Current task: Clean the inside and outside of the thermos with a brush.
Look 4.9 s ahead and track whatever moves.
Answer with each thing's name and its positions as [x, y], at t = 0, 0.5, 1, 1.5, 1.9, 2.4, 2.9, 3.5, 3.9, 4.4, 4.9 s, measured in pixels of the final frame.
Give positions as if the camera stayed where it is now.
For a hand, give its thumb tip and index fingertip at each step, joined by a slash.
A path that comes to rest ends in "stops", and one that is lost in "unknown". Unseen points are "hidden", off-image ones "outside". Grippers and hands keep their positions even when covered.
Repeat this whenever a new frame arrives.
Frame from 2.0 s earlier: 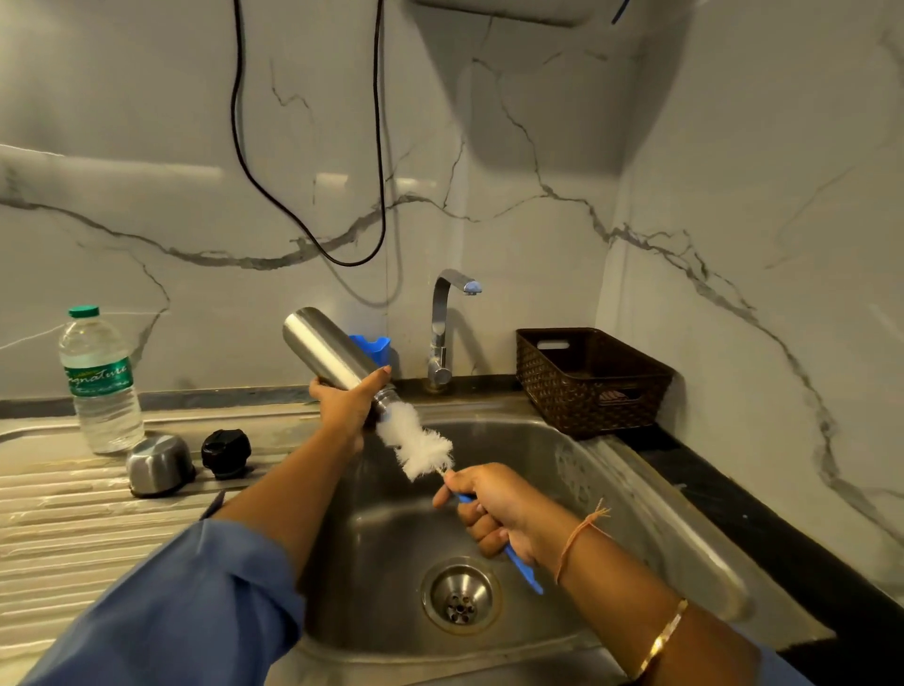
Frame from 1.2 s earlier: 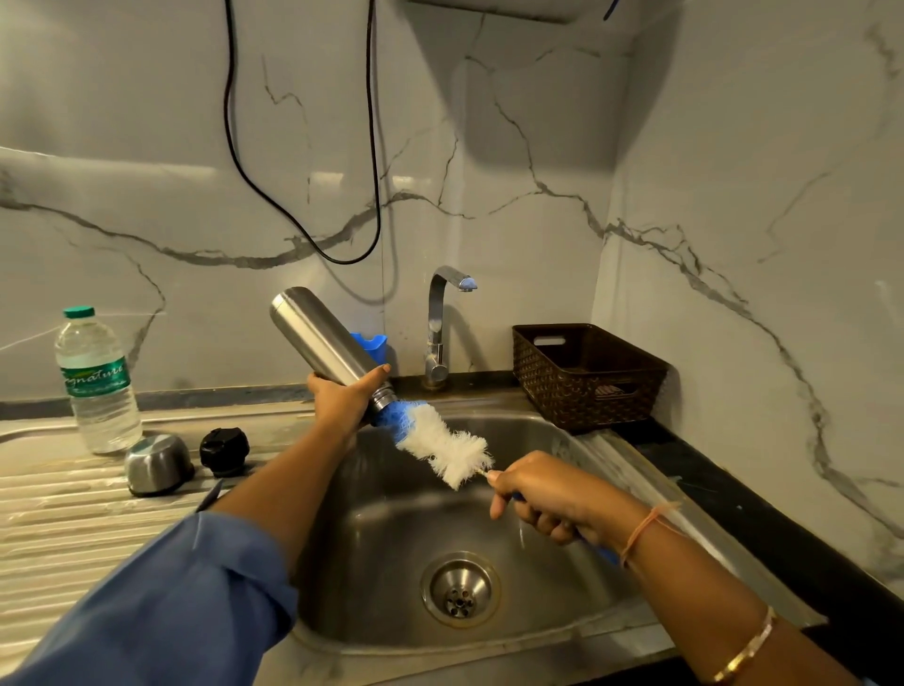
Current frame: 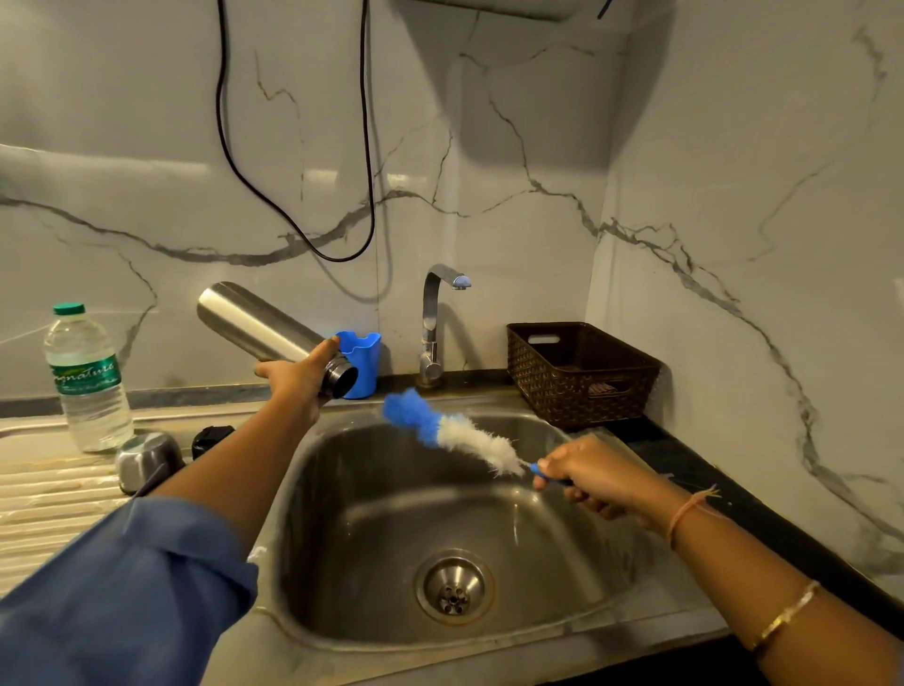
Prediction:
stainless steel thermos: [271, 337] [281, 373] [290, 383] [285, 380] [280, 390] [266, 402] [252, 392] [271, 381] [274, 372] [277, 354] [295, 348]
blue and white bottle brush: [506, 458] [482, 405] [415, 315] [384, 303] [434, 296] [444, 323] [432, 455] [427, 446] [430, 448] [418, 454] [415, 467]
left hand: [338, 336]/[287, 356] [347, 400]/[289, 395] [354, 430]/[290, 404] [353, 425]/[284, 399] [356, 430]/[305, 415] [347, 426]/[303, 417] [354, 383]/[315, 403] [363, 370]/[347, 377] [355, 364]/[336, 378] [352, 363]/[315, 376] [361, 369]/[333, 371]
right hand: [537, 460]/[533, 490] [510, 418]/[515, 441] [444, 308]/[447, 314] [401, 282]/[407, 282] [464, 295]/[465, 289] [468, 334]/[473, 334] [459, 476]/[460, 497] [442, 474]/[440, 500] [446, 469]/[446, 500] [433, 473]/[423, 496] [427, 488]/[417, 513]

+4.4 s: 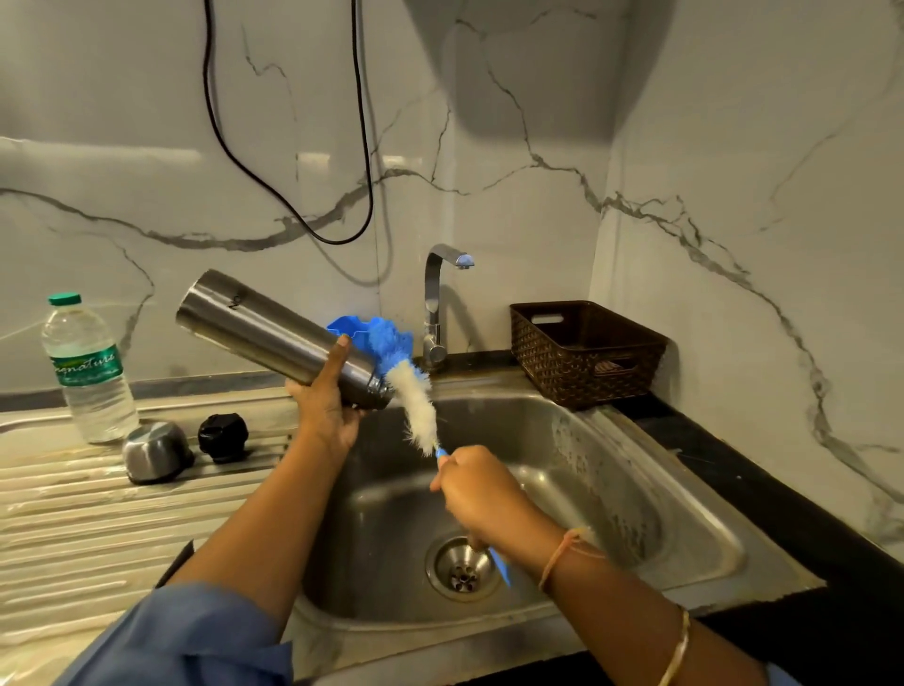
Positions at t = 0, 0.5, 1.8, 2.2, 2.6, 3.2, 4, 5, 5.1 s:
stainless steel thermos: [280, 339] [298, 332] [309, 331] [313, 344] [317, 352] [329, 359] [323, 373] [312, 394] [318, 394]
blue and white bottle brush: [427, 436] [424, 449] [420, 473] [432, 477] [425, 478] [448, 472] [472, 445] [395, 284] [382, 279]
left hand: [356, 346]/[319, 361] [365, 352]/[336, 355] [360, 356]/[321, 364] [369, 363]/[334, 368] [369, 356]/[333, 381] [370, 354]/[357, 368] [376, 368]/[341, 381] [361, 397]/[323, 407] [367, 396]/[331, 406]
right hand: [442, 454]/[433, 478] [436, 469]/[427, 494] [436, 510]/[424, 528] [455, 508]/[439, 529] [445, 502]/[430, 520] [470, 494]/[454, 516] [487, 469]/[469, 487] [415, 277]/[428, 276] [400, 263]/[408, 260]

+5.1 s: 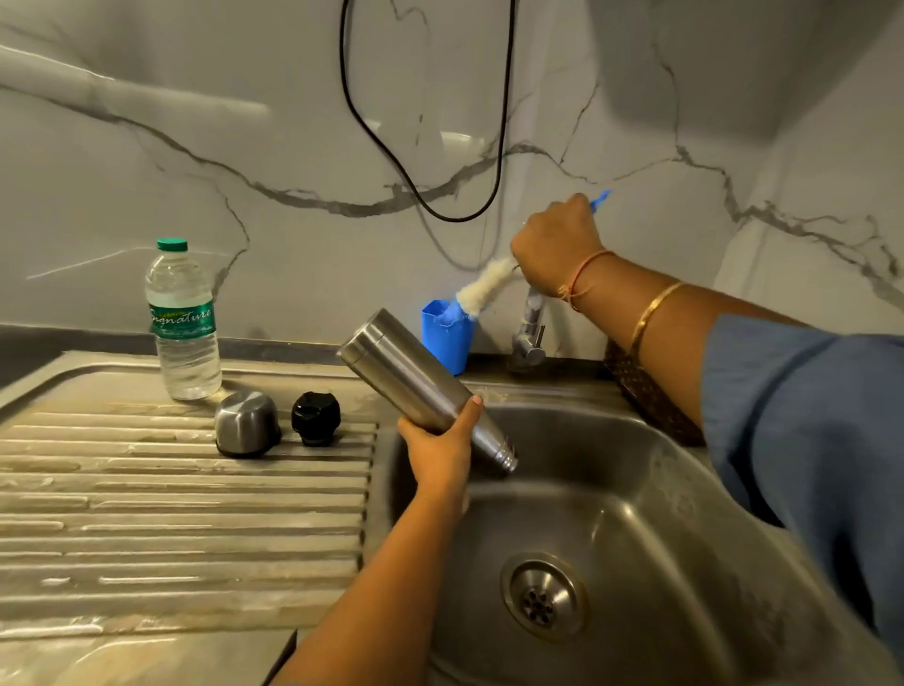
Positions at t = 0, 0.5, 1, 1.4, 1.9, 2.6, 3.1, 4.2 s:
stainless steel thermos: [424, 388] [428, 388] [446, 408] [476, 414] [474, 417] [512, 406] [516, 406] [531, 410]
blue and white bottle brush: [511, 269] [526, 251] [569, 269] [575, 296] [608, 450] [628, 465] [634, 439] [673, 399]
left hand: [480, 399]/[433, 402] [474, 394]/[428, 397] [504, 425]/[452, 420] [527, 465]/[477, 432] [495, 440]/[487, 435] [517, 481]/[486, 428] [513, 479]/[447, 390] [498, 490]/[468, 387]
right hand: [538, 254]/[544, 251] [560, 229]/[566, 233] [595, 272]/[602, 267] [602, 306]/[607, 325] [659, 472]/[668, 490] [686, 480]/[684, 482] [688, 452]/[697, 467] [708, 408]/[737, 446]

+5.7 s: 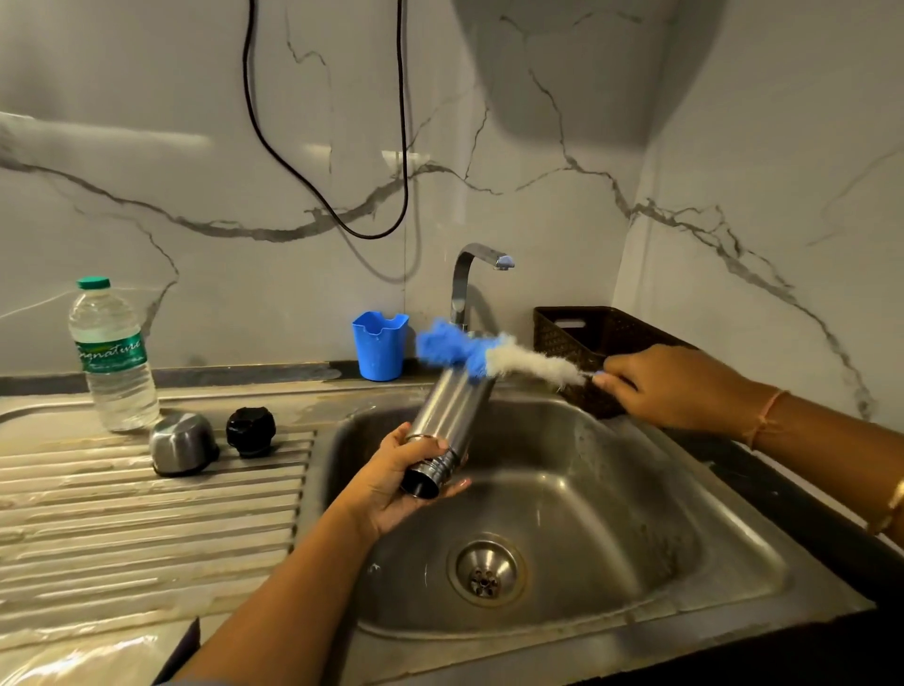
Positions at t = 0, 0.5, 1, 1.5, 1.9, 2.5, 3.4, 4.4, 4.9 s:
stainless steel thermos: [453, 410] [459, 414] [459, 428] [446, 420] [462, 412] [448, 424] [472, 424] [459, 406] [443, 402]
blue and white bottle brush: [557, 371] [553, 374] [542, 404] [522, 389] [554, 342] [534, 405] [546, 380] [547, 341] [530, 335]
left hand: [458, 450]/[441, 421] [436, 429]/[448, 434] [459, 458]/[460, 449] [426, 424]/[436, 425] [453, 449]/[453, 436] [428, 432]/[438, 432] [461, 456]/[470, 439] [476, 449]/[418, 404] [446, 430]/[436, 414]
right hand: [590, 374]/[612, 400] [586, 372]/[610, 398] [577, 398]/[609, 422] [557, 384]/[586, 408] [580, 340]/[600, 359] [574, 395]/[592, 413] [577, 375]/[598, 401] [574, 337]/[594, 359] [559, 329]/[574, 347]

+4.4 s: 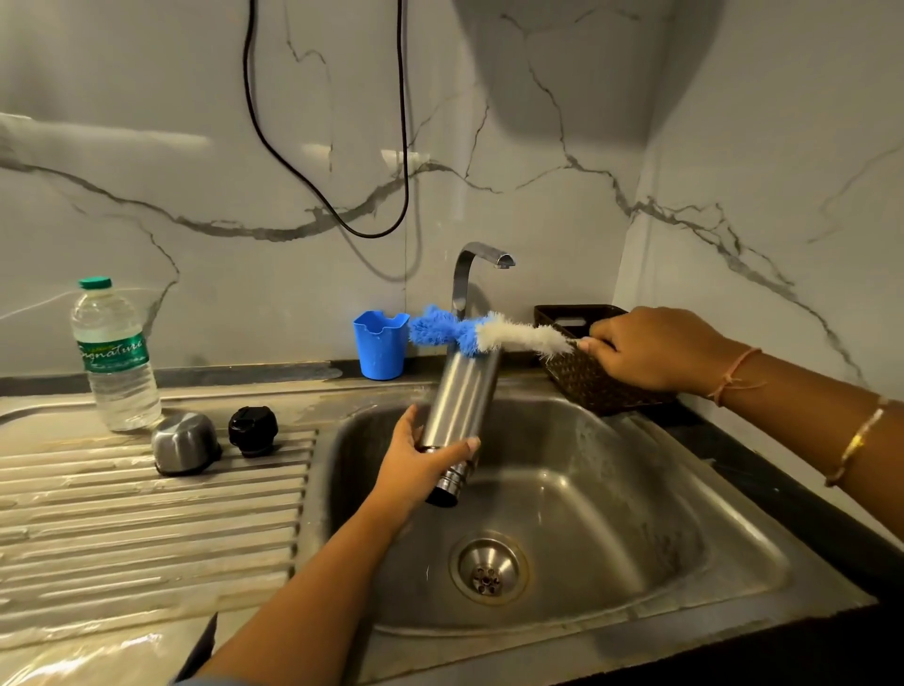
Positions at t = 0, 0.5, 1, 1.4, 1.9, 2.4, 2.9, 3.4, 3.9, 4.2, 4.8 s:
stainless steel thermos: [460, 405] [445, 400] [432, 417] [445, 422] [438, 405] [421, 402] [446, 401] [426, 400] [383, 383] [412, 391] [350, 382]
blue and white bottle brush: [548, 339] [532, 333] [513, 386] [498, 409] [545, 315] [576, 352] [584, 340] [558, 333] [542, 392] [545, 399] [522, 422]
left hand: [478, 447]/[419, 402] [449, 428]/[438, 412] [443, 435]/[443, 440] [456, 455]/[448, 451] [461, 448]/[406, 398] [445, 454]/[394, 403] [451, 466]/[410, 398] [445, 456]/[398, 398] [430, 424]/[372, 392] [447, 445]/[382, 384] [421, 416]/[346, 396]
right hand: [576, 335]/[595, 357] [561, 327]/[575, 345] [541, 377]/[576, 402] [526, 392]/[554, 414] [572, 315]/[601, 349] [603, 349]/[636, 389] [613, 337]/[651, 376] [586, 335]/[624, 375] [568, 397]/[602, 430] [567, 409]/[596, 447] [551, 431]/[572, 473]

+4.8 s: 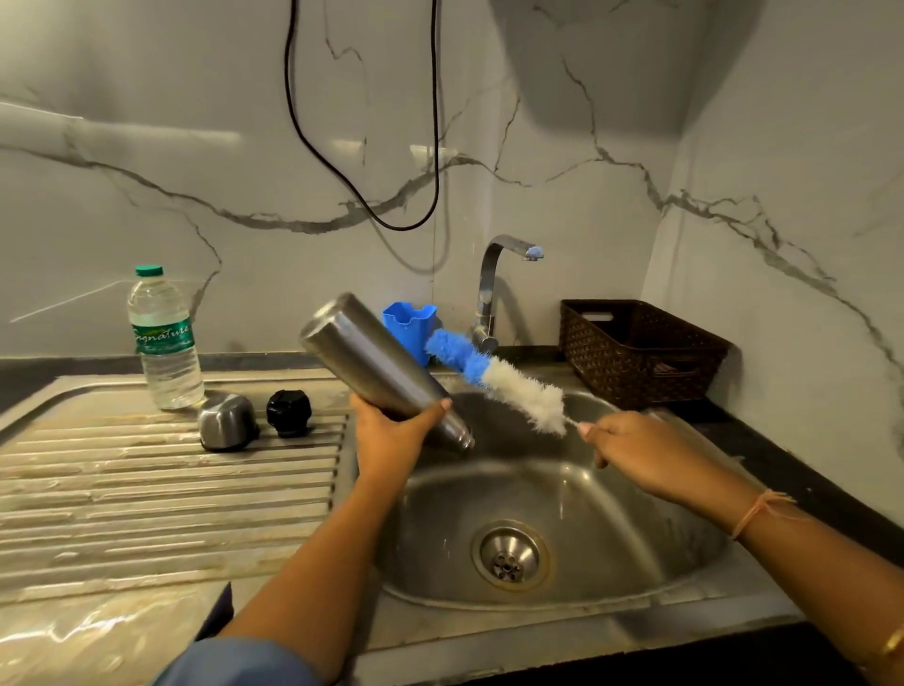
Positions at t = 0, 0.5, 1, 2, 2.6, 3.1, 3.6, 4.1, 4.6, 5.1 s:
stainless steel thermos: [381, 368] [345, 349] [365, 343] [369, 359] [396, 346] [344, 381] [95, 373] [73, 356] [62, 360] [58, 361]
blue and white bottle brush: [548, 410] [496, 449] [533, 430] [547, 413] [545, 377] [482, 383] [463, 376] [445, 379] stops
left hand: [449, 403]/[377, 382] [411, 378]/[341, 375] [418, 374]/[387, 355] [438, 388]/[399, 365] [457, 394]/[389, 353] [381, 414]/[329, 367] [137, 406]/[68, 366] [109, 393]/[37, 348] [102, 404]/[23, 356] [102, 407]/[15, 358]
right hand: [576, 420]/[596, 462] [517, 472]/[528, 511] [554, 441]/[570, 481] [560, 420]/[583, 444] [552, 392]/[554, 421] [495, 396]/[495, 425] [472, 390]/[467, 417] [454, 393]/[448, 421] stops

